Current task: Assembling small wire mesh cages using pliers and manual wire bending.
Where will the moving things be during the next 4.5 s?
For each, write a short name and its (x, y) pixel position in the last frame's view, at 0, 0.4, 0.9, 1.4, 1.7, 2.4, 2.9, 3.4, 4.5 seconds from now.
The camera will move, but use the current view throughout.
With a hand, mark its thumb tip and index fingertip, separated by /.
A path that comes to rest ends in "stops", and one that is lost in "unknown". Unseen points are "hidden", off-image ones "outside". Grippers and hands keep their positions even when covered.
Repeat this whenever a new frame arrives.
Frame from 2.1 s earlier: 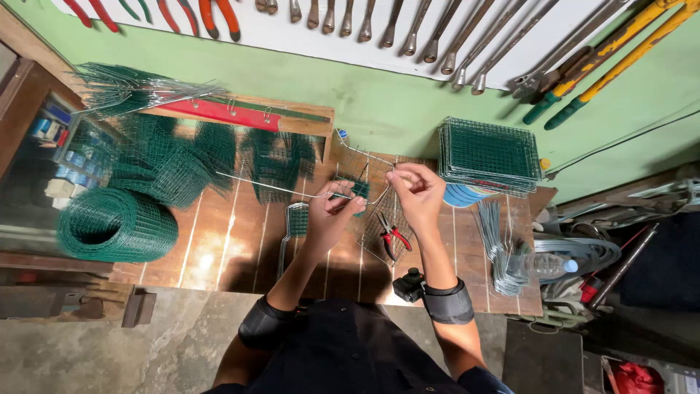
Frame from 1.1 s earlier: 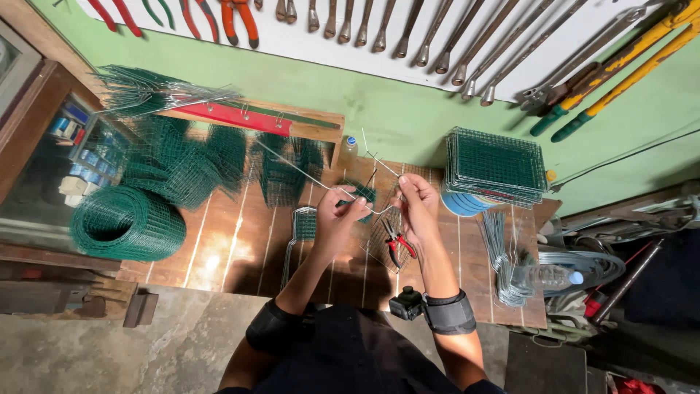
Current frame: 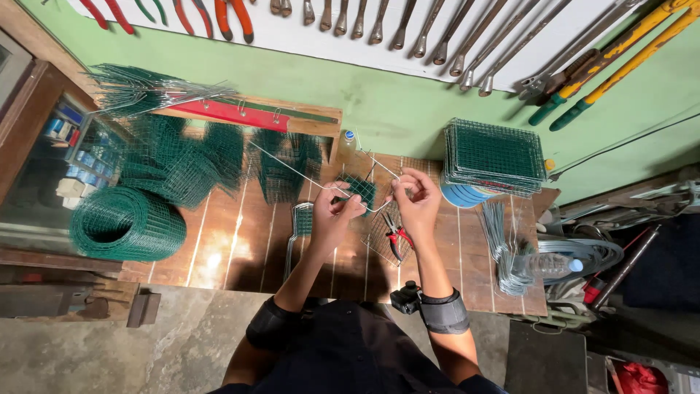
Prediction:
bent wire frame with mesh panel: (370, 188) (370, 188) (363, 184) (368, 182) (367, 180) (366, 185) (368, 185) (366, 190) (391, 171)
left hand: (356, 197)/(348, 185) (363, 200)/(354, 183) (346, 192)/(333, 172) (350, 190)/(340, 168) (354, 193)/(342, 169) (353, 197)/(341, 174) (358, 199)/(348, 179) (360, 201)/(347, 185) (366, 189)/(358, 166)
right hand: (395, 183)/(401, 170) (399, 176)/(401, 171) (390, 191)/(396, 172) (368, 208)/(382, 176) (367, 206)/(381, 176) (389, 186)/(398, 171) (390, 181)/(392, 173) (390, 184)/(392, 178) (390, 187)/(399, 183)

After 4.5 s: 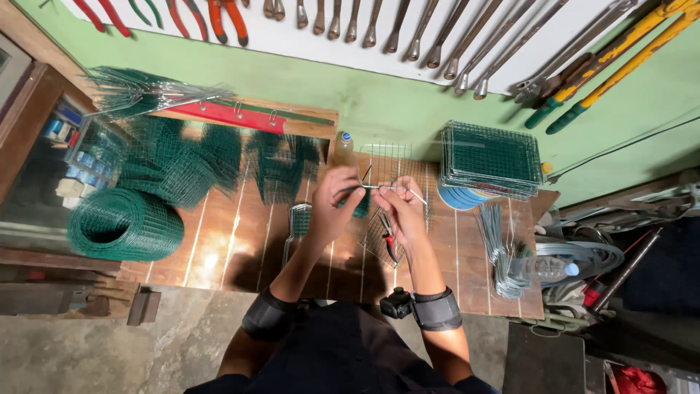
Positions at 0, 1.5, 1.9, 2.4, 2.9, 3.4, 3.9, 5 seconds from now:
bent wire frame with mesh panel: (385, 173) (435, 184) (431, 181) (425, 186) (419, 187) (416, 187) (413, 178) (398, 172)
left hand: (360, 192)/(352, 169) (419, 212)/(417, 206) (418, 210)/(419, 201) (409, 212)/(413, 201) (405, 214)/(412, 201) (408, 213)/(415, 199) (398, 202)/(397, 176) (388, 204)/(385, 178)
right hand: (384, 190)/(394, 185) (422, 205)/(447, 186) (418, 204)/(446, 189) (413, 208)/(430, 206) (412, 206)/(413, 204) (422, 195)/(426, 188) (421, 197)/(426, 185) (397, 201)/(419, 190)

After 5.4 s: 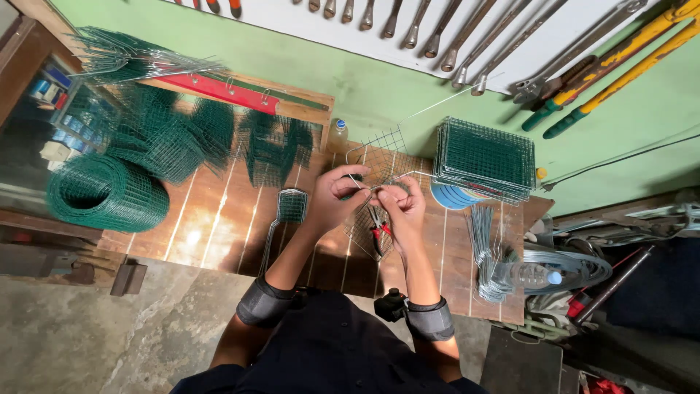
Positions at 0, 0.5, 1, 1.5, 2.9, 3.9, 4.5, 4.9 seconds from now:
bent wire frame with mesh panel: (381, 160) (373, 168) (369, 178) (371, 171) (366, 159) (358, 146) (356, 144) (359, 141)
left hand: (366, 194)/(366, 170) (361, 190)/(353, 152) (345, 166)/(350, 155) (343, 161)/(351, 154) (356, 188)/(358, 153) (348, 183)/(342, 147) (342, 183)/(336, 145) (348, 182)/(340, 145)
right hand: (382, 195)/(395, 177) (391, 184)/(390, 175) (382, 189)/(384, 177) (383, 187)/(386, 179) (391, 176)/(387, 169) (366, 223)/(385, 209) (382, 245)/(393, 231) (380, 221)/(381, 215)

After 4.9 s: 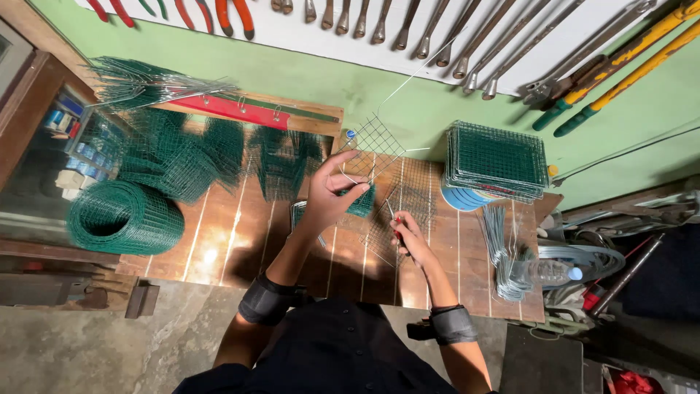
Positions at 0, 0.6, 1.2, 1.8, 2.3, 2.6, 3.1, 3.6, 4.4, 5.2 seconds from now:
bent wire frame with mesh panel: (374, 147) (372, 151) (372, 155) (386, 174) (386, 182) (388, 187) (390, 189) (375, 157) (376, 172) (357, 156)
red-handled pliers: (395, 221) (381, 196) (379, 199) (388, 194) (387, 198) (389, 199) (389, 200) (385, 198) (377, 196) (375, 224)
left hand: (365, 188)/(355, 152) (363, 189)/(353, 156) (359, 194)/(353, 157) (362, 206)/(368, 166) (357, 205)/(370, 173) (359, 211)/(374, 179) (362, 213)/(375, 181) (363, 186)/(356, 165) (365, 190)/(358, 183) (358, 190)/(335, 159)
right hand: (393, 225)/(394, 218) (381, 201)/(383, 192) (379, 205)/(380, 192) (381, 208)/(384, 192) (377, 211)/(380, 194) (377, 213)/(383, 199) (377, 213)/(383, 200) (382, 203)/(384, 197) (375, 202)/(377, 204) (369, 233)/(372, 222)

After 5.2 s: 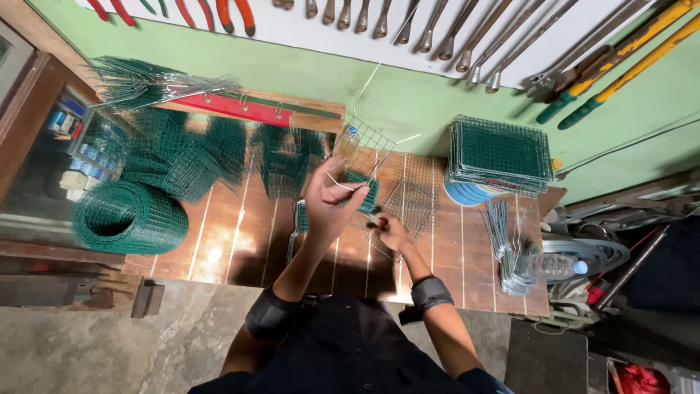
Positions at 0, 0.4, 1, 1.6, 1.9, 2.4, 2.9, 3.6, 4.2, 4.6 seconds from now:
bent wire frame with mesh panel: (361, 154) (354, 157) (381, 160) (419, 177) (427, 178) (425, 164) (425, 169) (419, 171) (403, 163) (401, 164)
red-handled pliers: (378, 222) (393, 233) (400, 238) stops
left hand: (363, 189)/(339, 158) (360, 191)/(329, 155) (386, 200)/(361, 156) (396, 199)/(401, 169) (404, 212)/(409, 169) (403, 206)/(396, 150) (405, 210)/(399, 155) (401, 212)/(392, 159) (391, 203)/(370, 151) (386, 204)/(367, 149)
right hand: (373, 231)/(375, 219) (389, 239)/(393, 228) (398, 181)/(403, 163) (436, 166)/(443, 142) (440, 160)/(449, 140) (441, 186)/(456, 160) (445, 185)/(453, 162) (443, 183)/(449, 167) (401, 201)/(437, 163) (394, 200)/(439, 166)

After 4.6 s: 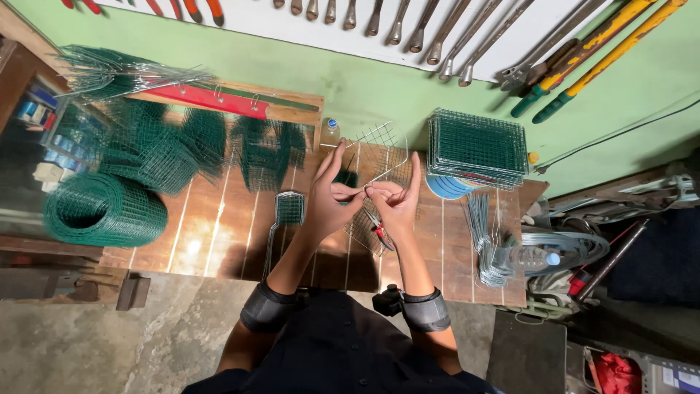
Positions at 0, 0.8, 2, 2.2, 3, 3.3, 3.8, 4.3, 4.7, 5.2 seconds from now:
bent wire frame with mesh panel: (376, 153) (378, 152) (362, 152) (358, 152) (356, 152) (358, 150) (358, 146) (358, 146) (364, 150) (370, 155)
red-handled pliers: (380, 231) (380, 231) (380, 231) (380, 231) (387, 220) (365, 198) (351, 191) (351, 193) (358, 196) (363, 196)
left hand: (362, 194)/(341, 138) (356, 193)/(338, 138) (347, 193)/(326, 141) (344, 194)/(321, 141) (342, 196)/(319, 142) (345, 192)/(323, 143) (343, 188)/(319, 144) (343, 188)/(319, 146) (346, 193)/(321, 143) (347, 200)/(328, 137)
right hand: (371, 190)/(416, 156) (370, 191)/(403, 167) (382, 197)/(392, 182) (377, 224)/(390, 207) (384, 228)/(391, 213) (366, 204)/(367, 198) (357, 198)/(356, 198) (356, 199)/(353, 200) (362, 200)/(362, 202) (365, 201)/(365, 189)

